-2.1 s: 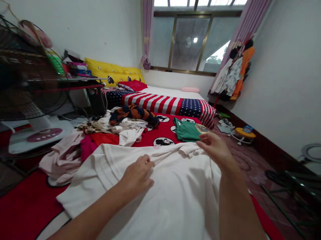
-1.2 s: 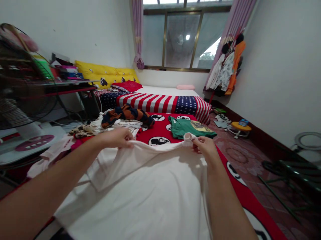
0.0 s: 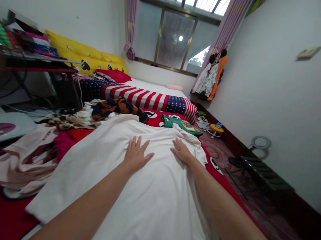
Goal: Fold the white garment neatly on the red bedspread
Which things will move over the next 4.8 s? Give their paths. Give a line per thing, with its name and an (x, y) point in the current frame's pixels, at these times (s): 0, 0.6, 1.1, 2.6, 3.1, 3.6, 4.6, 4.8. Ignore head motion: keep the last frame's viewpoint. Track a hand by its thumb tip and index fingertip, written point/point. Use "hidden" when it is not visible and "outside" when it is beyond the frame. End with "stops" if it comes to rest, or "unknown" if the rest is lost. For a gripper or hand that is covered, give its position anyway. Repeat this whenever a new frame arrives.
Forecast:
white T-shirt: (140, 177) (140, 177) (137, 177) (142, 170) (148, 165) (147, 163) (145, 166) (143, 166)
left hand: (153, 154)/(149, 141) (158, 163)/(159, 150) (158, 165)/(159, 150) (151, 154)/(155, 150) (147, 130)/(148, 131) (141, 123)/(141, 122) (151, 136)/(151, 130) (151, 135)/(151, 129)
right hand: (173, 148)/(174, 142) (207, 150)/(210, 152) (219, 164)/(222, 167) (159, 144)/(159, 144) (159, 147)/(158, 147) (159, 148)/(157, 148) (157, 150)/(155, 148) (152, 155)/(150, 158)

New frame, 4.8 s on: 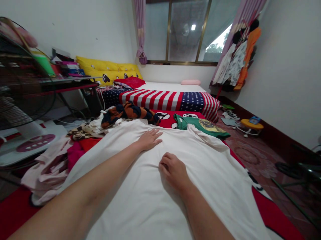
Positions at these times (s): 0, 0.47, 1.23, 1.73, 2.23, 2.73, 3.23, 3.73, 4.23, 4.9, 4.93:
white T-shirt: (153, 177) (155, 177) (151, 177) (151, 173) (150, 169) (151, 174) (156, 184) (150, 193) (150, 180) (156, 181) (156, 181)
left hand: (162, 140)/(163, 133) (161, 146)/(163, 139) (176, 153)/(176, 144) (176, 153)/(176, 144) (176, 153)/(176, 144) (176, 153)/(176, 144) (174, 152)/(173, 143) (155, 233)/(166, 229) (144, 208)/(152, 200) outside/(61, 239) (54, 238)/(62, 237)
right hand: (162, 165)/(160, 168) (163, 161)/(162, 162) (178, 153)/(180, 149) (199, 134)/(202, 131) unknown

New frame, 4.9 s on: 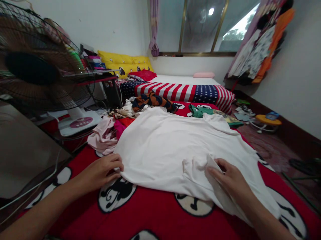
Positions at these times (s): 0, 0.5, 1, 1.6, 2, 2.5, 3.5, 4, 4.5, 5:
white T-shirt: (181, 148) (183, 148) (183, 140) (184, 140) (187, 140) (186, 141) (186, 141) (178, 138) (174, 138) (174, 138)
left hand: (119, 172)/(122, 173) (113, 157)/(118, 154) (141, 127)/(140, 126) (175, 151)/(178, 147) (173, 152)/(176, 144) (143, 123)/(142, 122) (167, 142)/(167, 130) (217, 177)/(219, 159) (213, 169)/(211, 153) (200, 152)/(196, 142)
right hand: (209, 167)/(210, 168) (242, 167)/(248, 155) (237, 147)/(242, 137) (232, 151)/(233, 146) (231, 152)/(231, 148) (230, 152)/(229, 149) (229, 152)/(229, 148) (242, 151)/(242, 148) (266, 203)/(262, 195) (270, 209)/(271, 205)

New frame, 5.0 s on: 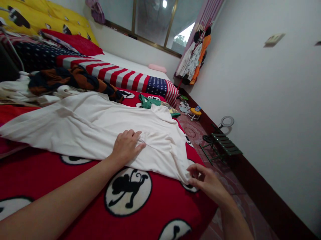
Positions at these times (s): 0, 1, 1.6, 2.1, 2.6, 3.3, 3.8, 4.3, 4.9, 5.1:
white T-shirt: (113, 132) (113, 132) (113, 132) (118, 132) (118, 133) (120, 132) (125, 132) (124, 132) (115, 138) (115, 138)
left hand: (143, 143)/(141, 134) (144, 145)/(143, 137) (156, 179)/(164, 163) (158, 171)/(162, 150) (158, 172)/(161, 151) (159, 170)/(160, 146) (159, 170)/(159, 145) (159, 169)/(159, 145) (150, 150)/(148, 154) (150, 154)/(147, 158)
right hand: (188, 176)/(189, 173) (192, 167)/(191, 168) (179, 152)/(180, 151) (175, 136)/(174, 137) (150, 131)/(151, 129) (166, 133)/(169, 133) (169, 116)/(170, 114) (161, 105)/(164, 106) (173, 150)/(167, 149) (156, 136)/(153, 135)

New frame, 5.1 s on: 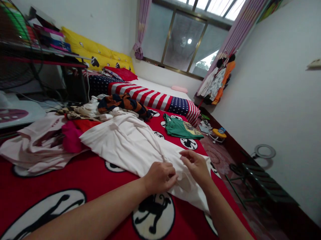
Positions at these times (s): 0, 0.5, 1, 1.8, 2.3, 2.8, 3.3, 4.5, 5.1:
white T-shirt: (145, 153) (152, 155) (153, 159) (153, 157) (158, 158) (156, 159) (153, 159) (146, 154) (145, 155)
left hand: (176, 176)/(172, 180) (152, 128)/(155, 129) (143, 125)/(146, 126) (135, 118)/(137, 120) (119, 120)/(121, 125) (123, 120)/(116, 120) (120, 118)/(117, 115) (171, 158)/(172, 148) (172, 160)/(174, 150)
right hand: (182, 159)/(179, 157) (168, 160)/(166, 158) (168, 159)/(166, 157) (165, 175)/(163, 168) (181, 170)/(172, 166) (166, 169)/(164, 168) (166, 171)/(163, 169) (210, 155)/(209, 155) (212, 160)/(210, 160)

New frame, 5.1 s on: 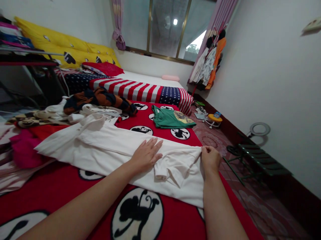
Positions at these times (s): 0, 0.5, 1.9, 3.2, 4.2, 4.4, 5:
white T-shirt: (130, 153) (129, 153) (137, 157) (163, 163) (160, 164) (170, 167) (179, 169)
left hand: (161, 154)/(163, 143) (177, 179)/(183, 168) (111, 121)/(106, 115) (151, 135)/(152, 132) (127, 169)/(130, 167) (131, 165)/(135, 166) (149, 190)/(149, 189)
right hand: (204, 147)/(203, 147) (199, 149)/(200, 157) (170, 159)/(174, 164) (171, 148)/(172, 142) (171, 148)/(172, 143) (187, 145)/(189, 140) (200, 165)/(201, 161)

